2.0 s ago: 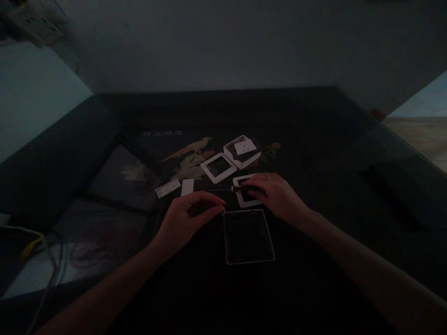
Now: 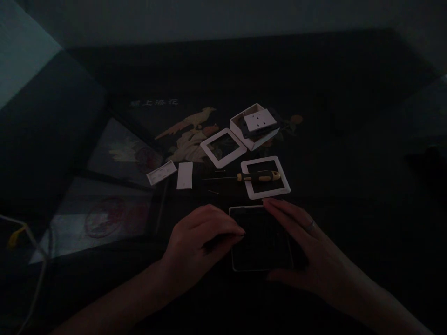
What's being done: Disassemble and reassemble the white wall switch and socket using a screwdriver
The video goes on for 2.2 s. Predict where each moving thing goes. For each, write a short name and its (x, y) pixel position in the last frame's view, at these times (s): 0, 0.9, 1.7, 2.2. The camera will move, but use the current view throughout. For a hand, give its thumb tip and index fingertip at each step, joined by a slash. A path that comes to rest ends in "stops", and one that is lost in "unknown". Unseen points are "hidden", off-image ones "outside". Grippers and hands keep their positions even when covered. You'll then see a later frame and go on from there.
left hand: (239, 229)/(242, 234) (242, 237)/(245, 236) (232, 230)/(238, 227) (259, 179)/(266, 173)

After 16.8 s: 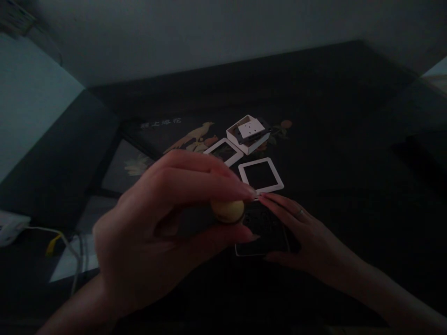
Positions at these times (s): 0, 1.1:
yellow and black screwdriver: (228, 210) (225, 221)
left hand: (246, 224)/(248, 198) (249, 234)/(255, 220)

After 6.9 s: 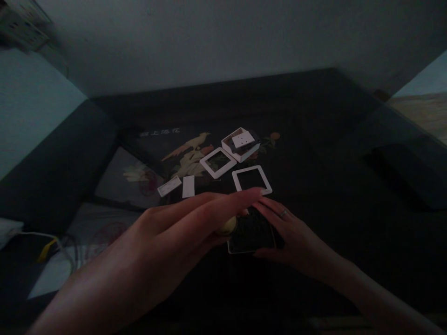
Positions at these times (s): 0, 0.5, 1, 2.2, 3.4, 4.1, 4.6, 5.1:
yellow and black screwdriver: (228, 225) (184, 190) (269, 220) (289, 195) stops
white rectangular switch rocker: (189, 186) (189, 186) (189, 186) (188, 186) (252, 212) (261, 225) stops
left hand: (222, 236)/(258, 196) (181, 202)/(176, 169) (291, 321)/(296, 312) (188, 192)/(190, 177) (254, 235)/(241, 209) (244, 261)/(236, 209) (241, 252)/(238, 205) (242, 253)/(238, 206)
right hand: (257, 247)/(247, 201) (257, 255)/(246, 200) (268, 219)/(242, 212) (286, 197)/(282, 179) (261, 229)/(250, 207) (267, 242)/(253, 215) (265, 235)/(252, 212) (266, 233)/(249, 223)

